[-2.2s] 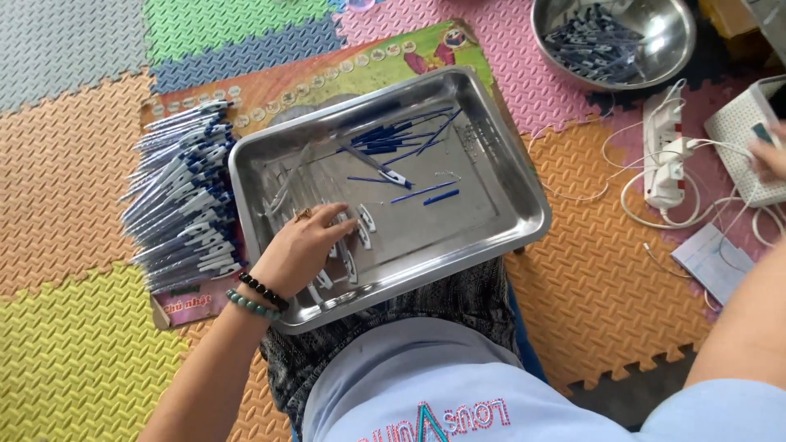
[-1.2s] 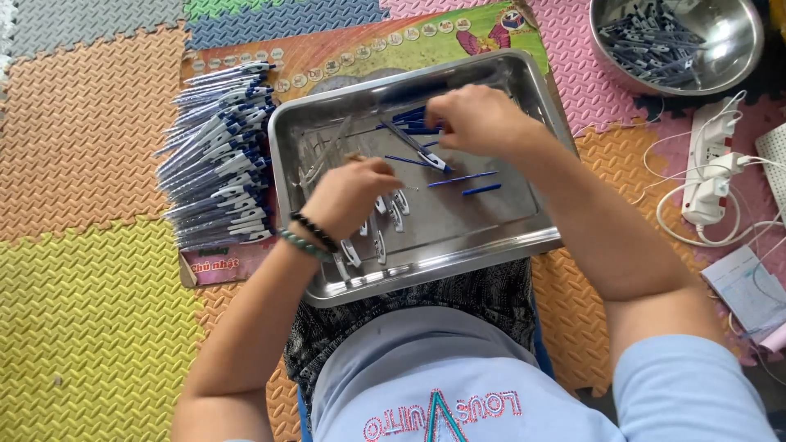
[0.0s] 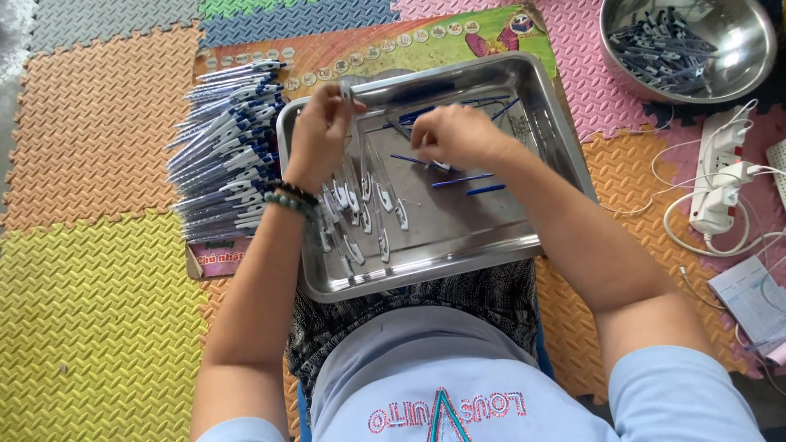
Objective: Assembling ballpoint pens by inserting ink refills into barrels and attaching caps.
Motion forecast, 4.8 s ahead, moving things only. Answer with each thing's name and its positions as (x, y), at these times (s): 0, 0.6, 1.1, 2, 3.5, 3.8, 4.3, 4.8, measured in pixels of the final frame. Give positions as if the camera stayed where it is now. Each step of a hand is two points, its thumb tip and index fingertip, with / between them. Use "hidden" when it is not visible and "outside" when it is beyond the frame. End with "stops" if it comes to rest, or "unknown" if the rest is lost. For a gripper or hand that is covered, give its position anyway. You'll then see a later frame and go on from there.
clear pen barrel with white clip: (352, 123) (384, 149) (397, 164) (362, 142) (373, 155) (383, 155) (382, 154) (390, 164)
thin blue ink refill: (411, 160) (411, 160) (411, 160) (411, 160) (411, 160) (416, 160) (424, 105) (411, 72)
left hand: (353, 104)/(355, 99) (391, 150)/(390, 134) (401, 165)/(407, 138) (365, 131)/(363, 108) (380, 147)/(380, 135) (384, 148)/(387, 128) (385, 150)/(385, 123) (395, 163)/(400, 134)
right hand: (421, 158)/(417, 151) (421, 142)/(408, 123) (399, 114)/(409, 104) (434, 158)/(444, 150) (419, 96)/(419, 97) (426, 157)/(425, 152) (426, 110)/(427, 69) (409, 72)/(423, 32)

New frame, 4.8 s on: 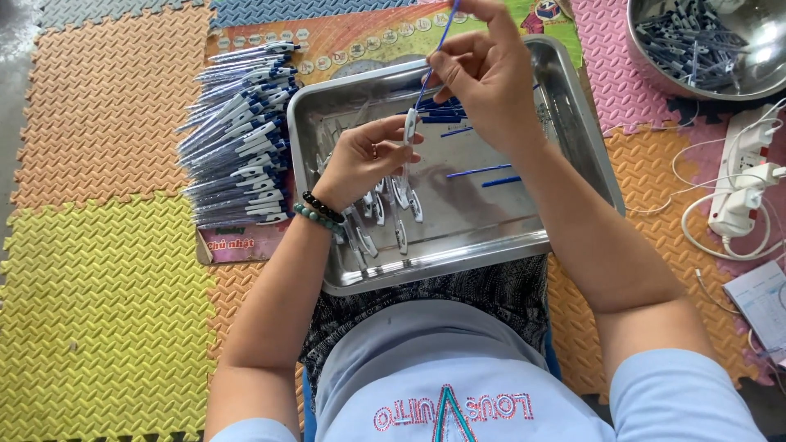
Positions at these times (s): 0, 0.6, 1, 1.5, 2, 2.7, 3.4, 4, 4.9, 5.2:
clear pen barrel with white clip: (407, 152) (406, 149) (398, 140) (395, 141) (407, 151) (409, 147) (405, 138) (403, 141) (238, 127) (241, 118)
blue pen plunger cap: hidden hidden hidden (420, 118) (425, 90) (421, 94) (423, 101) (423, 105) hidden hidden
left hand: (412, 152)/(418, 121) (411, 150)/(415, 119) (403, 139)/(394, 86) (397, 138)/(390, 84) (412, 150)/(414, 103) (414, 151)/(419, 114) (409, 142)/(417, 112) (404, 143)/(415, 114) (233, 129)/(241, 115) (229, 127)/(239, 109)
right hand: (433, 56)/(450, 13) (425, 85)/(415, 73) (438, 118)/(437, 113) (424, 113)/(417, 113) (438, 67)/(430, 63) (425, 87)/(417, 77) (423, 101)/(426, 104) (424, 103)/(433, 111) (454, 97)/(458, 96) (466, 108)/(466, 105)

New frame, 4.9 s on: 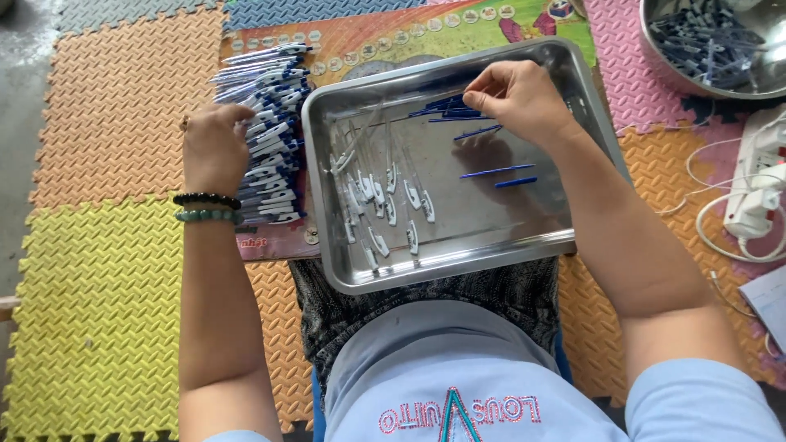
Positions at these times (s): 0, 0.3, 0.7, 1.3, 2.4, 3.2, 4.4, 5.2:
clear pen barrel with white clip: hidden hidden hidden (384, 101) (424, 152) (417, 143) (426, 157) (422, 143)
thin blue ink refill: (496, 171) (496, 171) (496, 171) (496, 171) (496, 171) (486, 179) (467, 76) hidden
left hand: (244, 129)/(253, 116) (241, 127)/(251, 110) (316, 119)/(320, 109) (368, 127)/(375, 94) (426, 138)/(437, 121) (419, 127)/(419, 96) (433, 154)/(440, 119) (424, 139)/(426, 94)
right hand: (462, 96)/(467, 96) (474, 108)/(474, 105) (465, 127)/(466, 128) (463, 82)/(458, 57) (435, 97)/(440, 88) (472, 183)/(469, 176) (466, 60)/(477, 35) (518, 180)/(512, 168)

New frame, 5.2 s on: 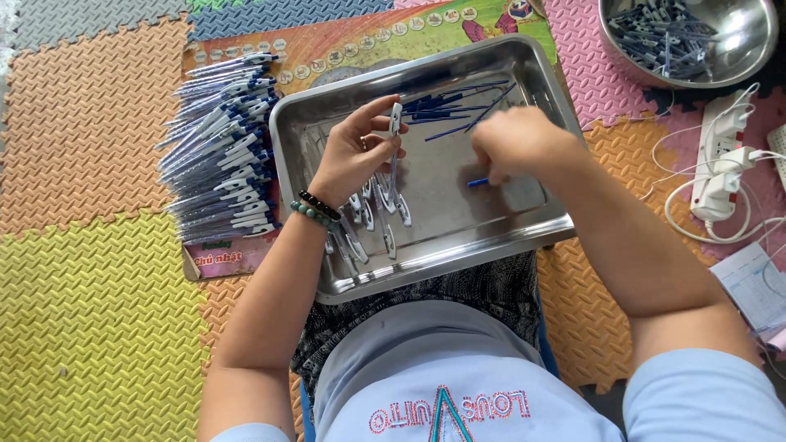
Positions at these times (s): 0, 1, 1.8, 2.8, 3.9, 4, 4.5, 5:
clear pen barrel with white clip: (394, 145) (394, 149) (391, 138) (383, 130) (395, 134) stops
blue pen plunger cap: (484, 182) (411, 85) (408, 83) (403, 93) (411, 91) stops
right hand: (492, 177)/(486, 165) (415, 60)/(412, 53) (413, 74)/(402, 63) (404, 93)/(400, 92) (417, 86)/(406, 91) (415, 88)/(407, 92) (409, 92)/(412, 96) (417, 91)/(412, 90)

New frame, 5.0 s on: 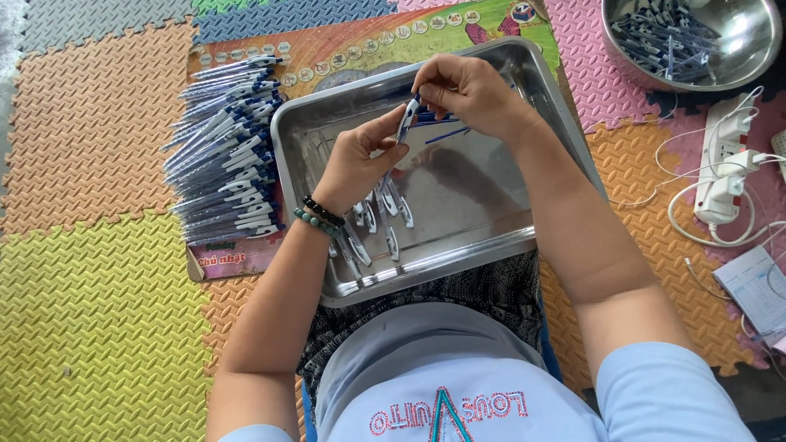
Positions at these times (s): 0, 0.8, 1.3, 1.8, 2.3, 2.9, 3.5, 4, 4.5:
clear pen barrel with white clip: (400, 138) (402, 141) (403, 140) (326, 128) (216, 174) hidden hidden hidden hidden
clear pen barrel with white clip: hidden hidden hidden (403, 203) (403, 203) (403, 203) (407, 209) (411, 144) (403, 147)
left hand: (405, 151)/(409, 106) (400, 154)/(407, 115) (404, 155)/(411, 116) (330, 139)/(346, 112) (220, 187)/(225, 167) (340, 162)/(356, 162) (410, 226)/(420, 215) (417, 123)/(417, 103) (408, 126)/(405, 106)
right hand: (421, 93)/(416, 92) (416, 104)/(420, 112) (421, 104)/(419, 109) (424, 104)/(424, 104) (437, 109)/(436, 104) (433, 105)/(423, 100) (423, 105)/(417, 89) (429, 65)/(432, 55) (414, 95)/(411, 90)

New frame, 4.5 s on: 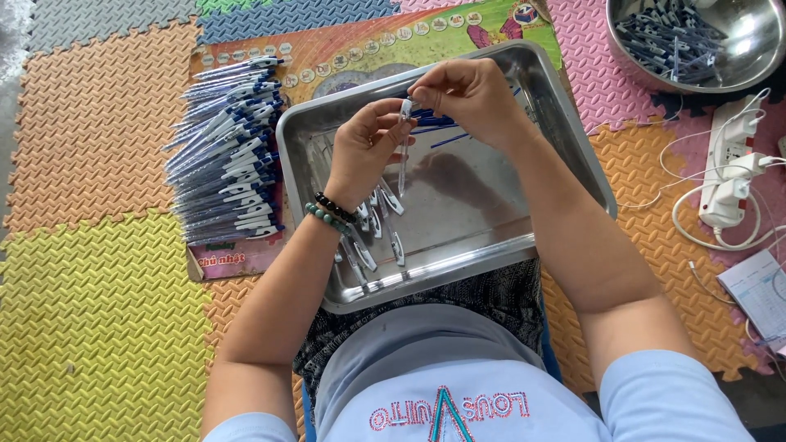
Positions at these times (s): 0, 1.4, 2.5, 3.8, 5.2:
thin blue ink refill: (453, 139) (442, 61) hidden hidden hidden
blue pen plunger cap: hidden hidden hidden (431, 111) (432, 90)
left hand: (409, 126)/(407, 106) (417, 141)/(420, 119) (409, 129)/(409, 97) (420, 143)/(423, 114) (427, 148)/(427, 102)
right hand: (415, 95)/(413, 91) (449, 41)/(463, 10) (497, 86)/(495, 83) (439, 110)/(431, 100) (437, 84)/(427, 77)

